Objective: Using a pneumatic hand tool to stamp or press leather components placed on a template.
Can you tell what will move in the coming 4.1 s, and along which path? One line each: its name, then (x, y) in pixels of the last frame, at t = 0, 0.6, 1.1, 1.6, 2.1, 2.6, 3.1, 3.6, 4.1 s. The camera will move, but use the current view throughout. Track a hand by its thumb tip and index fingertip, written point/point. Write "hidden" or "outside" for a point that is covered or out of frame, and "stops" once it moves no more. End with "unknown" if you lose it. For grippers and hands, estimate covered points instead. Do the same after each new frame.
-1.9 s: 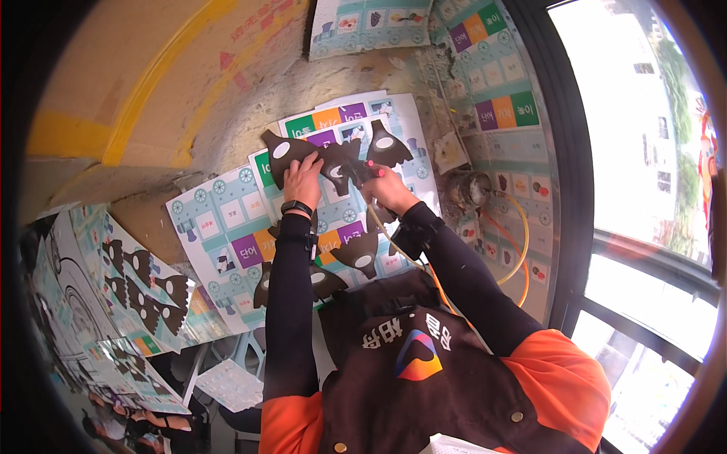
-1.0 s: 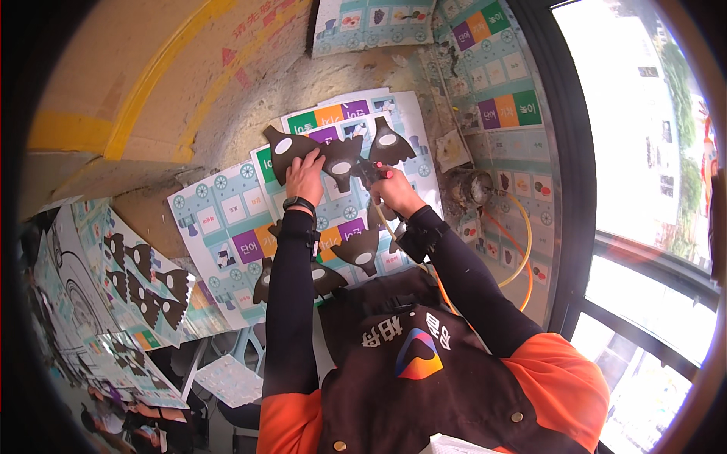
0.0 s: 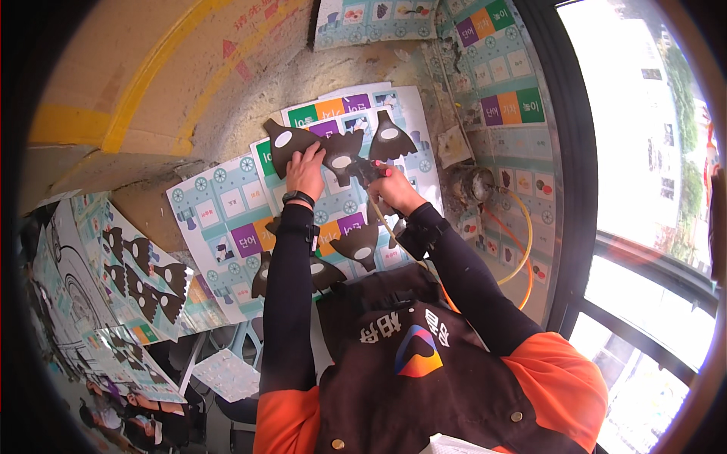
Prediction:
black pneumatic spray gun with hose: (367, 171) (371, 174) (352, 176) (307, 183) (248, 169) (248, 166) (258, 170) (263, 164) (255, 164)
left hand: (314, 168)/(323, 151) (315, 163)/(321, 146) (289, 168)/(271, 171) (290, 174)/(281, 175) (285, 182)/(273, 187) stops
right hand: (372, 186)/(371, 187) (378, 190)/(374, 189) (368, 189)/(360, 178) (350, 186)/(341, 176) (296, 169)/(297, 164) (295, 164)/(300, 166) (305, 170)/(309, 174) (307, 166)/(313, 166) (300, 165)/(305, 164)

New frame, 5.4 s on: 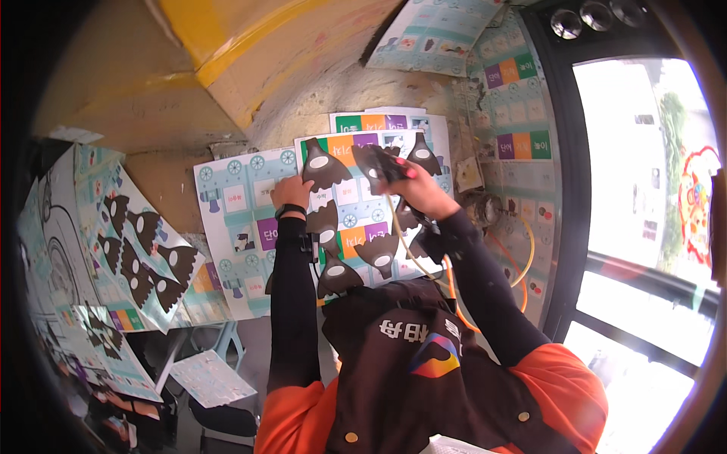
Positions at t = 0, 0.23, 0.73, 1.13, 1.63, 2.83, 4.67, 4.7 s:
black pneumatic spray gun with hose: (386, 166) (462, 222) (464, 253) (478, 258) stops
brown scalloped leather piece: (274, 283) (274, 283) (274, 283) (269, 278) (314, 248) (366, 213) stops
left hand: (312, 180)/(298, 185) (305, 173)/(291, 175) (242, 278)/(229, 274) (256, 283)/(241, 283) (277, 258)/(267, 245) (271, 324)/(263, 320) (300, 361)/(300, 360) (297, 360)/(298, 359)
right hand: (388, 187)/(382, 176) (459, 242)/(449, 224) (451, 263)/(461, 249) (446, 247)/(450, 238) (415, 211)/(419, 205) (416, 261)/(425, 252) (425, 251)/(425, 234) (425, 250)/(426, 233)

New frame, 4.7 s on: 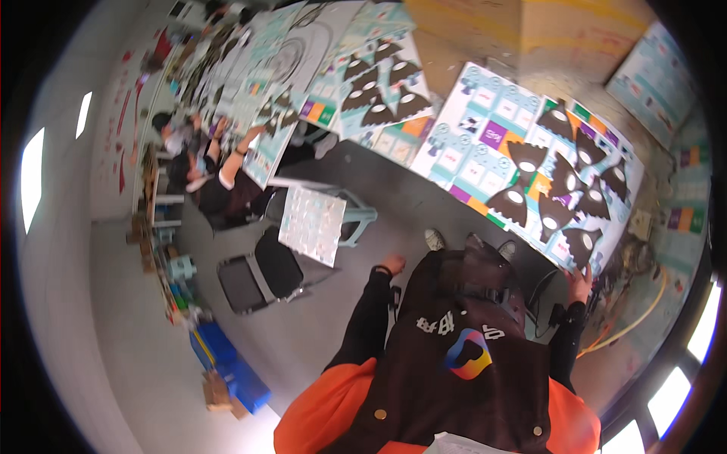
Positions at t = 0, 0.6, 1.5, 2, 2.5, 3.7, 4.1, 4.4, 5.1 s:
printed template sheet with colored word blocks: (563, 186) (563, 187) (442, 242) (451, 223) (429, 224) (455, 193) stops
printed template sheet with fruit pictures: (382, 85) (382, 85) (382, 85) (382, 85) (382, 85) (382, 85) (382, 85) (608, 38) (639, 53)
left hand: (405, 262)/(404, 264) (403, 261)/(404, 262) (447, 399)/(450, 398) (546, 360)/(546, 358) (538, 348)/(536, 346) (530, 300)/(525, 297) (569, 249)/(559, 249) (582, 236)/(571, 234) (582, 203)/(577, 204)
right hand: (575, 269)/(584, 260) (579, 279)/(588, 265) (597, 267)/(588, 234) (531, 215)/(516, 202) (474, 219)/(464, 208) (613, 127)/(610, 123) (637, 91)/(638, 94) (635, 83)/(644, 93) (661, 99)/(657, 100)

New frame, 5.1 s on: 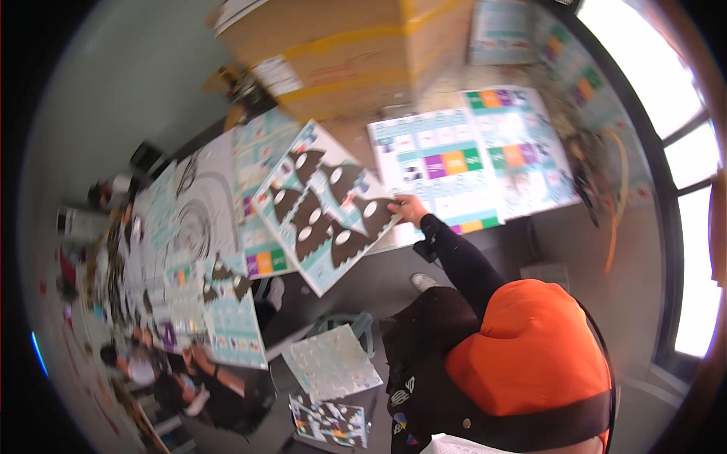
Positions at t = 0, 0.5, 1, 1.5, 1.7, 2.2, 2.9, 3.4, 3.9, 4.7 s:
black pneumatic spray gun with hose: (584, 182) (584, 182) (584, 182) (584, 182) (584, 182) (584, 182) (588, 190) (569, 175) stops
printed template sheet with fruit pictures: (327, 207) (460, 192) (501, 162) (505, 150) (512, 147) stops
brown scalloped leather piece: (310, 238) (310, 238) (310, 238) (310, 238) (465, 195) (467, 189) (432, 170) stops
left hand: (383, 387)/(385, 384) (380, 345)/(381, 344) (422, 257)/(420, 254) (472, 188)/(457, 181) (471, 189)/(460, 189) (464, 188)/(451, 187) (534, 221)/(537, 208) stops
right hand: (388, 204)/(389, 200) (532, 233)/(529, 228) (555, 196)/(552, 194) (556, 178)/(559, 168) (515, 146)/(510, 136) (520, 143)/(517, 134) (588, 203)/(591, 188) (573, 191)/(568, 189) stops

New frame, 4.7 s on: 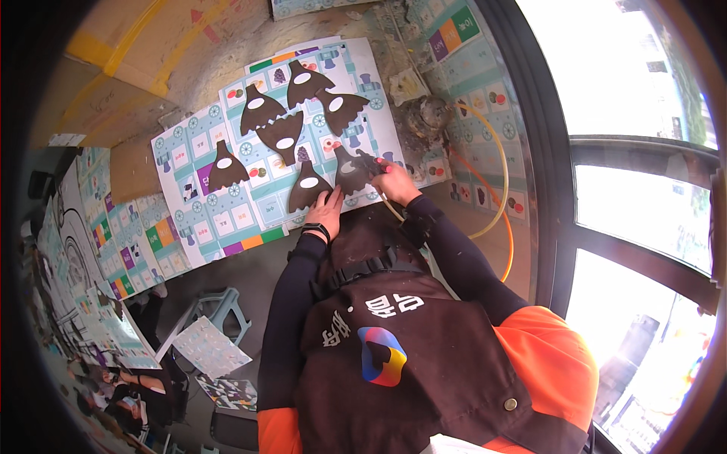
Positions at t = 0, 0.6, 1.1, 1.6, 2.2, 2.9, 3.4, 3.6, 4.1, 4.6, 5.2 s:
black pneumatic spray gun with hose: (368, 165) (380, 168) (373, 174) (357, 181) (369, 171) (322, 184) (320, 190) (329, 190) (331, 189) (331, 186) (330, 195)
right hand: (374, 181)/(374, 176) (381, 182)/(380, 175) (377, 193)/(374, 187) (360, 199)/(360, 191) (373, 184)/(373, 178) (330, 196)/(332, 187) (330, 204)/(332, 201) (336, 206)/(340, 203) (339, 201)/(341, 194) (334, 203)/(339, 194) (337, 211)/(337, 203)

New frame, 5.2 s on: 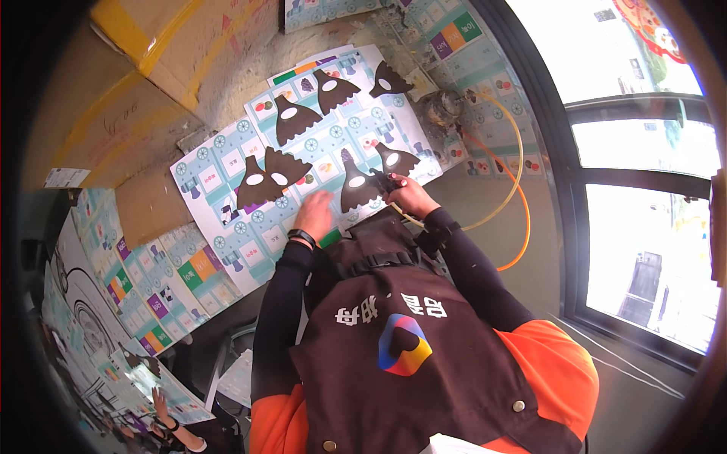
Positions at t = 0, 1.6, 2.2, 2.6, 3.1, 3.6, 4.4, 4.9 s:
black pneumatic spray gun with hose: (385, 183) (338, 164) (318, 164) (323, 161) (327, 163) (329, 163) (342, 158) (350, 158)
brown scalloped leather piece: (256, 186) (256, 186) (256, 186) (256, 186) (256, 186) (256, 186) (216, 211) (218, 214)
brown scalloped leather piece: (285, 170) (311, 175) stops
left hand: (325, 210)/(330, 193) (301, 193)/(294, 186) (310, 216)/(311, 197) (310, 217)/(311, 196) (311, 218)/(311, 196) (311, 218)/(311, 196) (225, 214)/(205, 215) (218, 224)/(200, 235)
right hand: (390, 196)/(387, 191) (347, 180)/(346, 172) (326, 174)/(325, 168) (331, 172)/(329, 165) (336, 174)/(333, 167) (337, 170)/(337, 164) (347, 175)/(345, 167) (355, 176)/(351, 169)

